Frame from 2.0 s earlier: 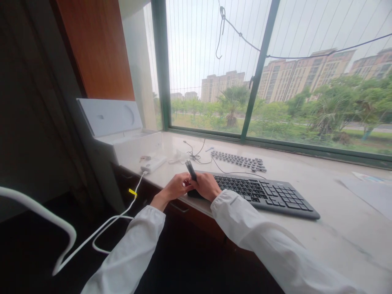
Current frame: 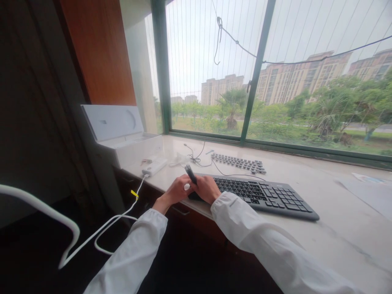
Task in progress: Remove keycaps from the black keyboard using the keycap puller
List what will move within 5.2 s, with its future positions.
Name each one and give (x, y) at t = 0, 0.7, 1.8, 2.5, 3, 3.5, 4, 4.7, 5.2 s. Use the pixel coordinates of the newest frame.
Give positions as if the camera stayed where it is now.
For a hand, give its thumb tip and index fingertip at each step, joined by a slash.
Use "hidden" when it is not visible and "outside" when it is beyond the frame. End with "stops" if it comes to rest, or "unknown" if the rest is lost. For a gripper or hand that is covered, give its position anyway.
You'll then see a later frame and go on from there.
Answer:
gray pen-shaped keycap puller: (191, 175) (191, 178) (197, 171) (199, 171) (207, 164) (212, 162) (212, 161) (233, 151) (242, 149)
small black keycap: hidden hidden hidden hidden hidden (197, 186) (194, 183) (198, 173) (212, 151)
left hand: (195, 187)/(196, 188) (194, 187)/(193, 190) (197, 188)/(198, 188) (198, 189)/(199, 187) (198, 189)/(199, 187) (197, 186)/(198, 187) (193, 187)/(198, 178) (198, 176)/(200, 168) (209, 153)/(212, 151)
right hand: (191, 182)/(194, 183) (190, 184)/(193, 183) (193, 180)/(194, 184) (193, 179)/(195, 185) (201, 171)/(202, 180) (204, 168)/(206, 178) (203, 168)/(206, 179) (221, 155)/(216, 163) (236, 153)/(234, 160)

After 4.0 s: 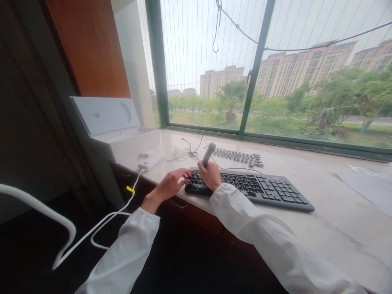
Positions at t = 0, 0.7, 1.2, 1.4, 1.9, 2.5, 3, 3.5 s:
gray pen-shaped keycap puller: (208, 155) (231, 144) (239, 142) (231, 146) (230, 147) (229, 147) (231, 145) (291, 157)
small black keycap: (189, 177) (193, 167) (209, 145) (209, 148) (210, 151) stops
left hand: (190, 181)/(194, 172) (194, 171)/(197, 162) (207, 147)/(209, 145) (206, 150)/(208, 149) (207, 152)/(208, 152) (207, 152)/(208, 152) (216, 142)/(215, 147) (272, 151)/(258, 166)
right hand: (200, 162)/(203, 173) (218, 149)/(213, 157) (233, 147)/(231, 153) (228, 150)/(228, 153) (226, 150)/(227, 154) (227, 151)/(228, 154) (227, 149)/(228, 153) (275, 146)/(270, 147)

